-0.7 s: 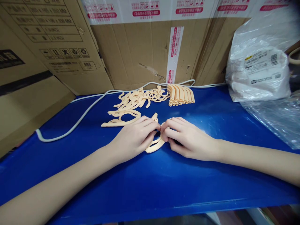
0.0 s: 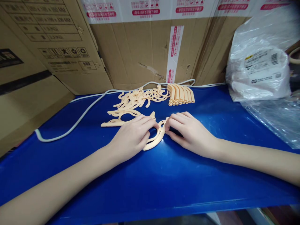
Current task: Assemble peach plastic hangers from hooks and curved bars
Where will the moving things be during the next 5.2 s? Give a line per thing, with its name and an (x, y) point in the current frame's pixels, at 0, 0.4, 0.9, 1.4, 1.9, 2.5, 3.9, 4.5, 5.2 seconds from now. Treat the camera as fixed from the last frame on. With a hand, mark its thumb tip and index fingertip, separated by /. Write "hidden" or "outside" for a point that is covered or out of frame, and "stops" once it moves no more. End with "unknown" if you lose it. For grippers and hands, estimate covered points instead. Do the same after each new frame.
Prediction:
peach plastic folding hanger: (155, 136) (155, 135) (160, 132) (161, 132) (161, 131) (161, 133) (119, 112) (121, 116) (121, 115)
left hand: (147, 129)/(158, 131) (142, 131)/(161, 131) (150, 135)/(163, 131) (160, 140)/(163, 127) (159, 138)/(160, 126) (163, 146)/(162, 126) (120, 119)/(120, 101) (121, 124)/(126, 106) (125, 124)/(127, 105)
right hand: (168, 131)/(168, 132) (165, 130)/(166, 129) (162, 136)/(162, 128) (161, 144)/(159, 126) (161, 143)/(159, 125) (169, 117)/(167, 118) (168, 119)/(168, 121) stops

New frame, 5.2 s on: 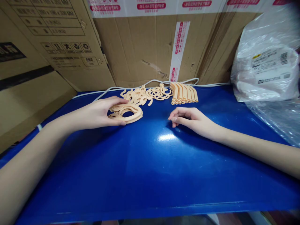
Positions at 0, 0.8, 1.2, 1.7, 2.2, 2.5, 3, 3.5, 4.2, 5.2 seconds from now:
peach plastic folding hanger: (124, 112) (125, 112) (123, 113) (123, 113) (123, 112) (122, 112) (122, 113) (122, 112) (123, 111) (117, 120)
left hand: (127, 122)/(130, 103) (129, 123)/(130, 102) (117, 123)/(118, 98) (116, 123)/(117, 98) (116, 122)/(117, 99) (116, 121)/(117, 99) (115, 120)/(116, 104) (113, 115)/(114, 103) (113, 108)/(114, 106) (109, 108)/(109, 107)

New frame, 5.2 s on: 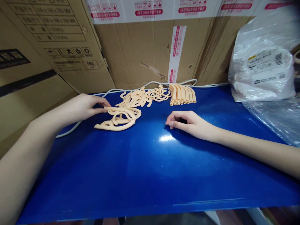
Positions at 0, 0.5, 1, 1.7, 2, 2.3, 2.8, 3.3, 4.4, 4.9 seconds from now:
peach plastic folding hanger: (117, 121) (106, 128) (106, 128) (106, 128) (106, 128) (106, 128) (106, 128) (107, 126) (117, 115) (119, 115)
left hand: (109, 110)/(110, 109) (102, 108)/(108, 107) (113, 107)/(123, 106) (118, 110)/(125, 108) (122, 109)/(123, 108) (127, 109)/(127, 105) (128, 112)/(129, 105) (117, 140)/(127, 110) (129, 120)/(131, 108) (119, 125)/(118, 103)

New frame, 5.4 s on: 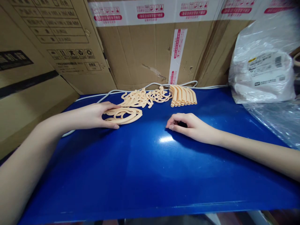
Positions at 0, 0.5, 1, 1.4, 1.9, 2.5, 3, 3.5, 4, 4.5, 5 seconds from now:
left hand: (121, 125)/(118, 105) (123, 123)/(122, 108) (122, 123)/(122, 108) (118, 124)/(118, 108) (113, 123)/(119, 106) (112, 123)/(119, 107) stops

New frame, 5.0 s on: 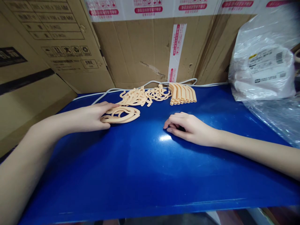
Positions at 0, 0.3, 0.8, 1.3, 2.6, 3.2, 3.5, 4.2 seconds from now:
left hand: (108, 123)/(119, 105) (108, 123)/(120, 105) (109, 122)/(120, 105) (111, 121)/(120, 105) (110, 122)/(120, 105) (117, 121)/(119, 103) (117, 121)/(119, 103) (114, 120)/(112, 102)

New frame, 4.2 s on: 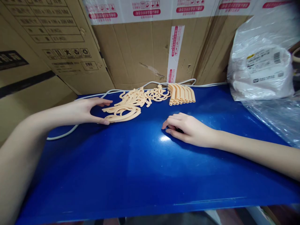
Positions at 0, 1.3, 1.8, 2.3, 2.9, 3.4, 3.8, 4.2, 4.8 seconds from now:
left hand: (113, 120)/(111, 102) (115, 121)/(116, 105) (113, 122)/(116, 106) (113, 123)/(115, 106) (116, 123)/(116, 106) (118, 122)/(118, 105) stops

